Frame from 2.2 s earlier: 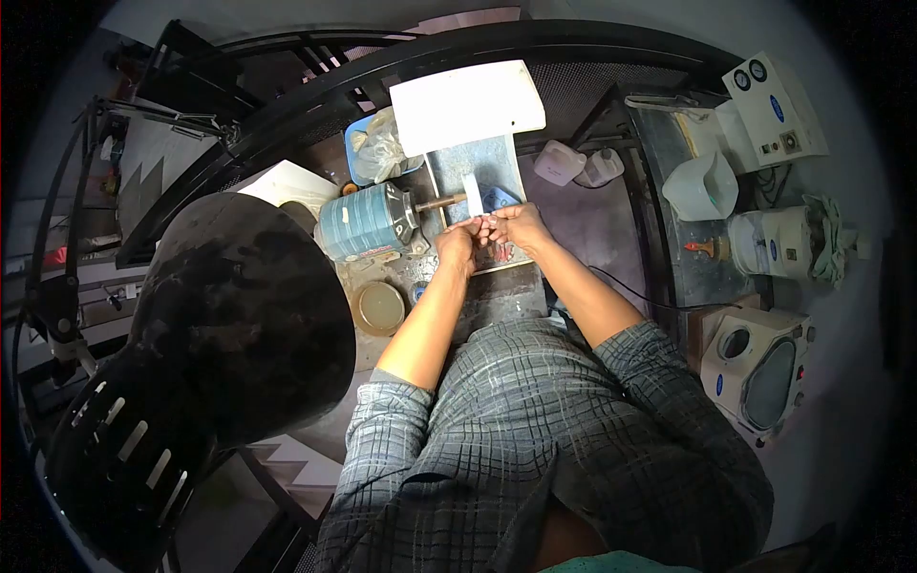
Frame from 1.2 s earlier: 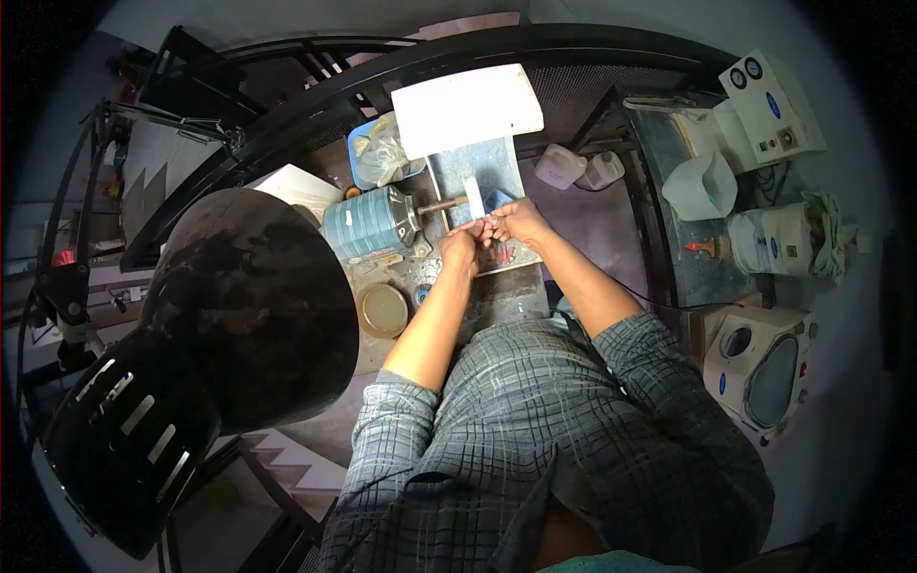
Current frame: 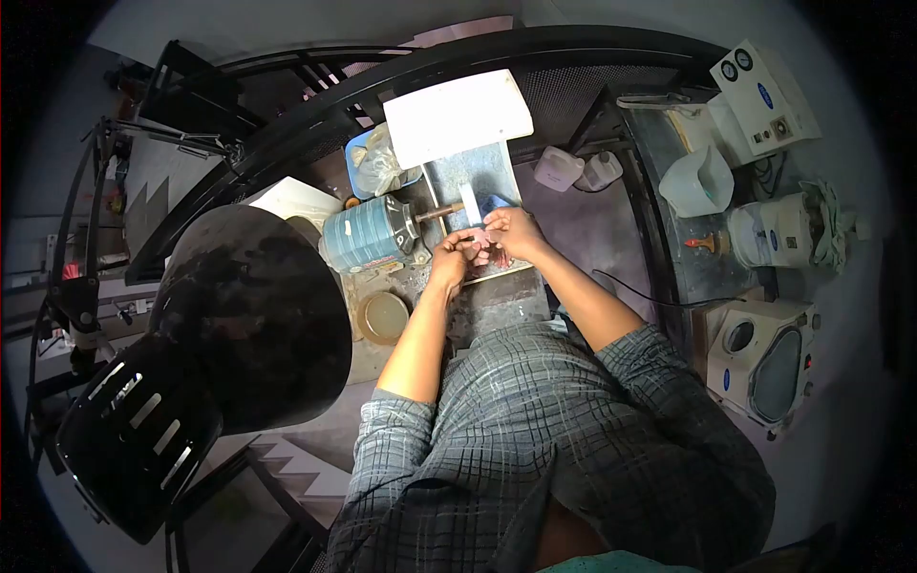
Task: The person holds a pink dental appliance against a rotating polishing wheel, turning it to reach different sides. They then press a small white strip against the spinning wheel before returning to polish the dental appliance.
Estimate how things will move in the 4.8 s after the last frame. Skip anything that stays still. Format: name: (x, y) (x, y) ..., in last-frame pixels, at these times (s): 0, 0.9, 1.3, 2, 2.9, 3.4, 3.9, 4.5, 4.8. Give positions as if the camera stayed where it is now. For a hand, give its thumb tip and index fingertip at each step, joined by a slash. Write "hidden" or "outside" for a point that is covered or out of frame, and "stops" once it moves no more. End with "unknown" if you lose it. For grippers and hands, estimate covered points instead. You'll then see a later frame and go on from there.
pink dental appliance: (479, 236) (477, 248) (468, 249) (481, 240) (480, 229) (478, 229) (452, 251) (418, 278) (420, 299)
blue polishing compound block: (496, 205) (488, 227) (482, 229) (494, 219) hidden hidden (495, 210) stops
left hand: (477, 240)/(478, 231) (478, 244)/(480, 247) (467, 242)/(468, 244) (479, 236)/(480, 240) (471, 224)/(473, 220) (466, 225)/(470, 220) (442, 250)/(448, 247) (409, 284)/(412, 274) (407, 302)/(414, 293)
right hand: (487, 232)/(486, 222) (481, 236)/(504, 219) (470, 239)/(494, 222) (488, 229)/(507, 208) (483, 216)/(482, 222) (479, 219)/(478, 224) (478, 247)/(477, 246) (496, 253)/(497, 247) (501, 254)/(501, 253)

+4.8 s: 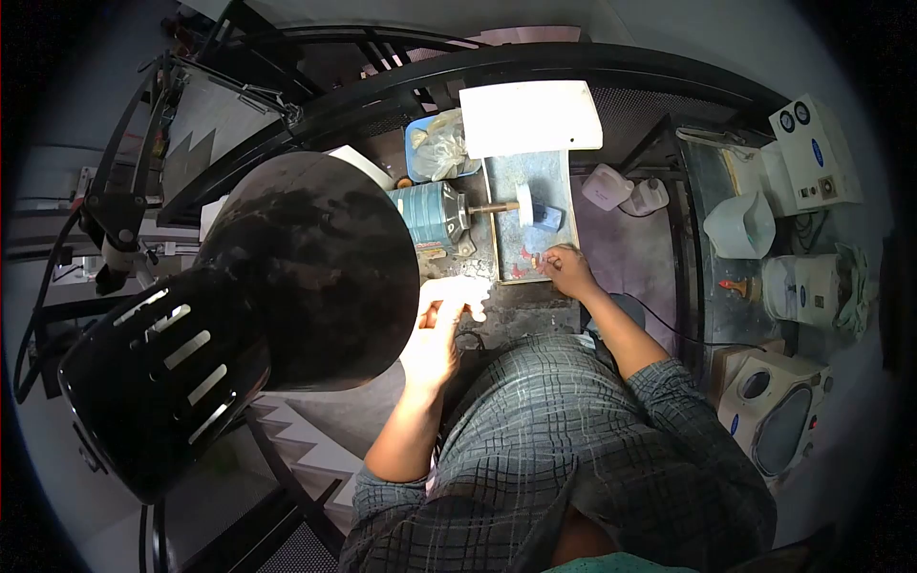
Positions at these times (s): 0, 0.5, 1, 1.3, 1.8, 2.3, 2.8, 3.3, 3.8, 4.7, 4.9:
pink dental appliance: (474, 288) (470, 325) (461, 291) (458, 280) (455, 267) (530, 233) (529, 233) (529, 232) (516, 242) (517, 289) (519, 295)
left hand: (462, 289)/(469, 281) (451, 329)/(453, 315) (418, 295)/(420, 292) (417, 296)/(414, 290) (450, 255)/(453, 261) (520, 225)/(527, 228) (519, 222)/(528, 221) (519, 222)/(527, 223) (505, 238)/(515, 236) (495, 289)/(506, 280) (496, 296)/(508, 288)
right hand: (545, 261)/(546, 260) (546, 264)/(547, 262) (547, 264)/(547, 262) (547, 265)/(548, 263) (526, 255)/(525, 248) (532, 228)/(528, 231) (536, 221)/(538, 227) (535, 222)/(536, 228) (530, 245)/(525, 241) (544, 295)/(539, 284) (542, 301)/(541, 292)

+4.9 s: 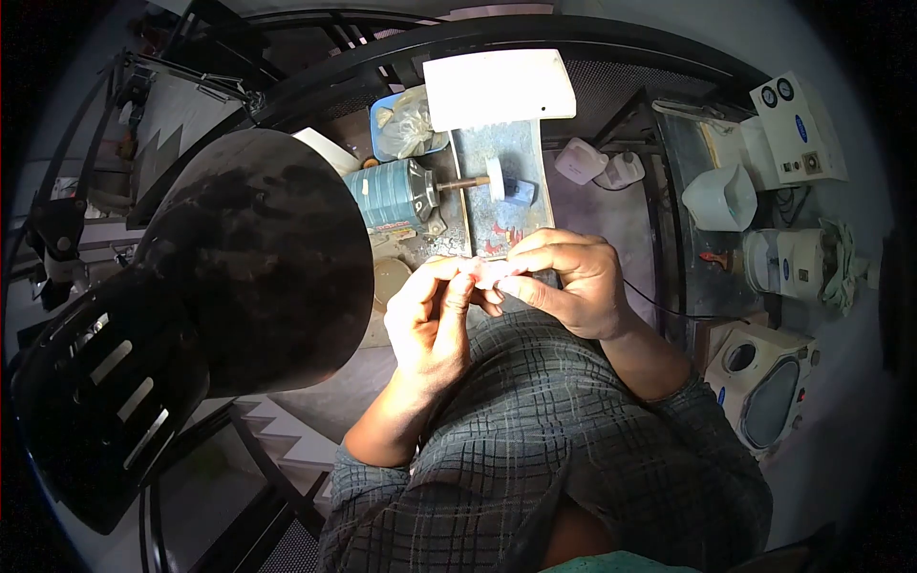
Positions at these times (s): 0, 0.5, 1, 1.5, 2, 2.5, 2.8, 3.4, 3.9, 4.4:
pink dental appliance: (490, 272) (486, 265) (485, 264) (494, 257) (494, 256) (493, 229) (499, 208) stops
left hand: (465, 275)/(478, 264) (467, 265)/(482, 259) (480, 266)/(477, 260) (484, 256)/(487, 260) (485, 250)/(492, 256) (485, 223)/(495, 228) (492, 208)/(499, 205) (495, 203)/(499, 197) stops
right hand: (516, 277)/(514, 267) (514, 270)/(509, 259) (505, 268)/(500, 256) (510, 255)/(507, 262) (509, 252)/(506, 259) (501, 230)/(501, 230) (504, 205)/(503, 210) (510, 193)/(508, 196) stops

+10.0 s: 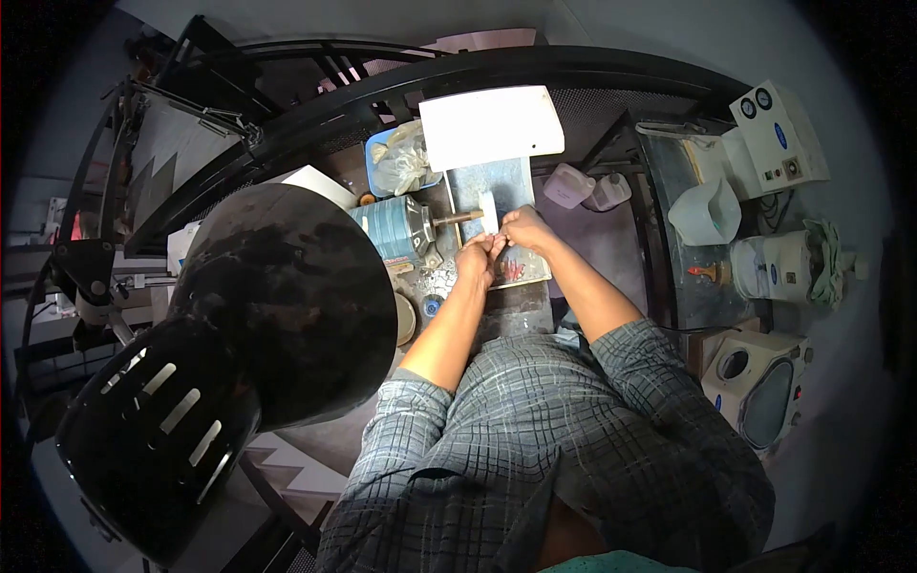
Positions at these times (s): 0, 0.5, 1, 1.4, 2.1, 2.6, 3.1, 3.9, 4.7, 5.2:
pink dental appliance: (496, 235) (495, 237) (495, 235) (494, 235) (489, 248) (465, 288) (461, 304) (463, 331) (473, 327) (478, 310)
left hand: (489, 235)/(490, 229) (490, 237)/(490, 232) (492, 232)/(496, 226) (489, 234)/(490, 229) (479, 250)/(485, 247) (457, 291)/(464, 280) (453, 309)/(462, 296) (450, 336)/(462, 325) (465, 346)/(473, 323) (467, 328)/(477, 310)
right hand: (502, 227)/(502, 230) (504, 230)/(503, 233) (504, 224)/(504, 226) (501, 228)/(502, 230) (498, 249)/(496, 250) (486, 291)/(483, 281) (484, 305)/(481, 297) (494, 336)/(489, 327) (501, 327)/(498, 316) (502, 307)/(497, 298)

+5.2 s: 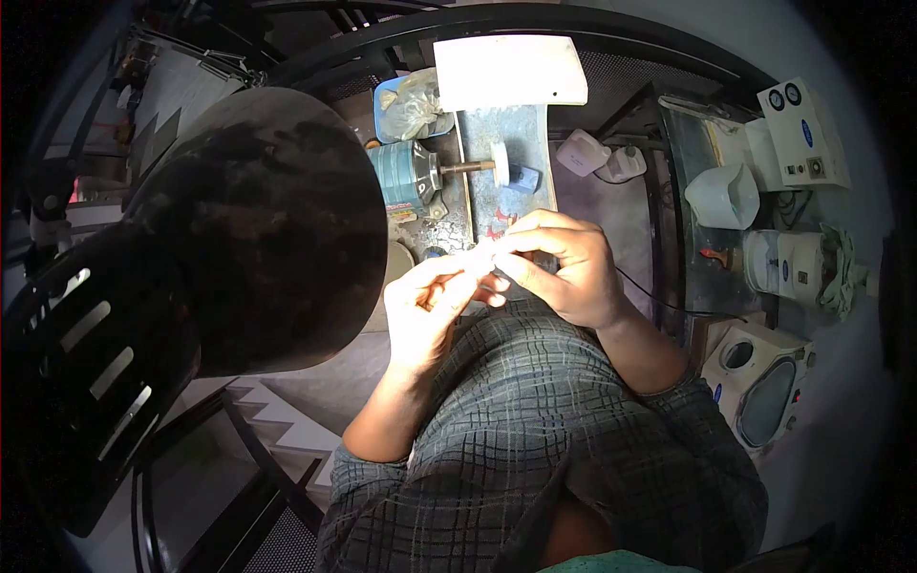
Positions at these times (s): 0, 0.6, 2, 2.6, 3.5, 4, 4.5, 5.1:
pink dental appliance: (484, 255) (500, 195) stops
left hand: (471, 274)/(483, 256) (490, 184)/(495, 194) (490, 179)/(498, 185) (492, 182)/(499, 185) (491, 184)/(497, 183) (488, 181)/(494, 184) stops
right hand: (511, 254)/(507, 244) (503, 196)/(499, 193) (499, 188)/(497, 186) stops

